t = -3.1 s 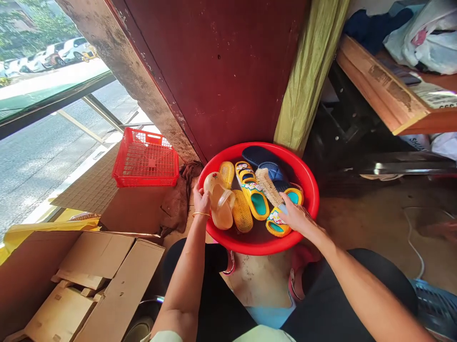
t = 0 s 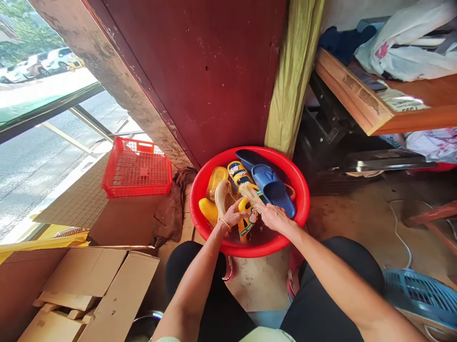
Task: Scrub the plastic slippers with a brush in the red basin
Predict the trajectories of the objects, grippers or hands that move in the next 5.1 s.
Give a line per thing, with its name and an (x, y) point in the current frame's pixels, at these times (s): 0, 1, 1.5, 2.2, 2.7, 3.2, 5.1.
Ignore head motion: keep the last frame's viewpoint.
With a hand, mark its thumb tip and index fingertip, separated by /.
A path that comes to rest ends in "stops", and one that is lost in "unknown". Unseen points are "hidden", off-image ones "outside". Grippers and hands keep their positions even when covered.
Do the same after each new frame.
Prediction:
scrub brush with light blue handle: (253, 199) (259, 225) (256, 224) (258, 214) (273, 210) (268, 209) (254, 203)
yellow cartoon slipper with teal insole: (246, 217) (242, 210) (242, 216) (243, 208) (244, 209) (212, 209) (207, 212)
left hand: (251, 217)/(250, 201) (230, 190)/(232, 191) (228, 193)/(230, 194) (234, 193)/(231, 192) (234, 194)/(232, 193) (201, 189)/(200, 184) unknown
right hand: (263, 215)/(255, 205) (274, 237)/(260, 228) (264, 233)/(251, 226) (279, 229)/(264, 217) (292, 226)/(278, 215) (285, 223)/(271, 213) (263, 218)/(254, 205)

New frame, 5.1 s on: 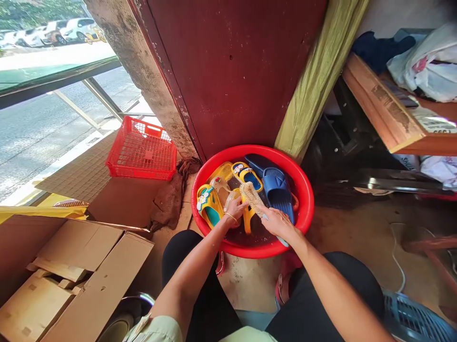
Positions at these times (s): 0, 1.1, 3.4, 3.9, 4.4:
scrub brush with light blue handle: (257, 203) (269, 216) (273, 191) (266, 184) (259, 189)
yellow cartoon slipper with teal insole: hidden (244, 207) (255, 200) (248, 200) (241, 199)
right hand: (265, 220)/(256, 205) (281, 234)/(270, 222) (267, 208)/(273, 193) (272, 205)/(267, 192) (268, 213)/(262, 197)

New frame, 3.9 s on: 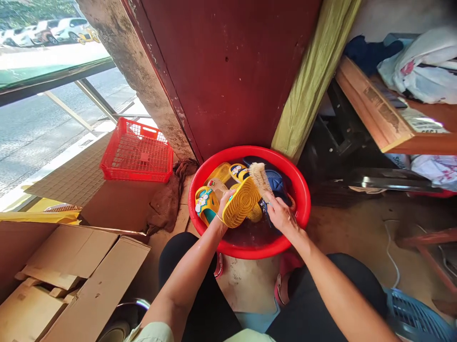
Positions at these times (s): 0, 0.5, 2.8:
scrub brush with light blue handle: (263, 185) (256, 190) (258, 199)
yellow cartoon slipper with teal insole: (246, 201) (238, 201) (258, 228)
right hand: (270, 206)/(265, 193) (266, 214)/(260, 198) (270, 214)/(259, 201)

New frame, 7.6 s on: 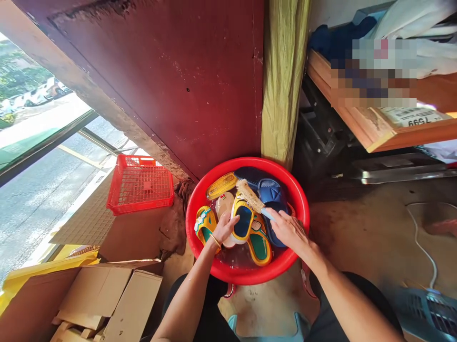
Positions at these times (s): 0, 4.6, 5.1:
scrub brush with light blue handle: (253, 199) (239, 226) (237, 227)
yellow striped slipper with navy insole: (242, 218) hidden (229, 211)
right hand: (272, 223)/(264, 211) (253, 243)/(246, 242) (254, 246)/(245, 242)

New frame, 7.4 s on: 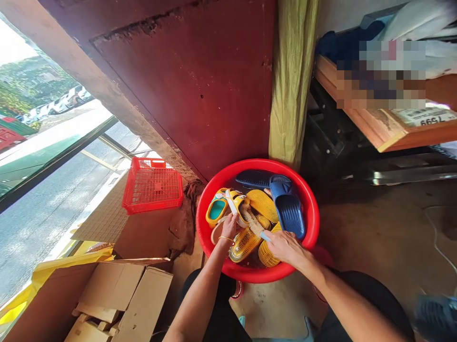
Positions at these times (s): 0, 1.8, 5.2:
scrub brush with light blue handle: (254, 223) (283, 207) (268, 209)
yellow striped slipper with navy insole: (235, 206) (247, 203) (247, 203)
plain yellow slipper: (263, 204) (267, 201) (248, 220)
left hand: (238, 213)/(240, 213) (267, 201)/(265, 205) (248, 216)/(246, 208)
right hand: (272, 242)/(267, 241) (301, 220)/(302, 229) (277, 228)/(273, 220)

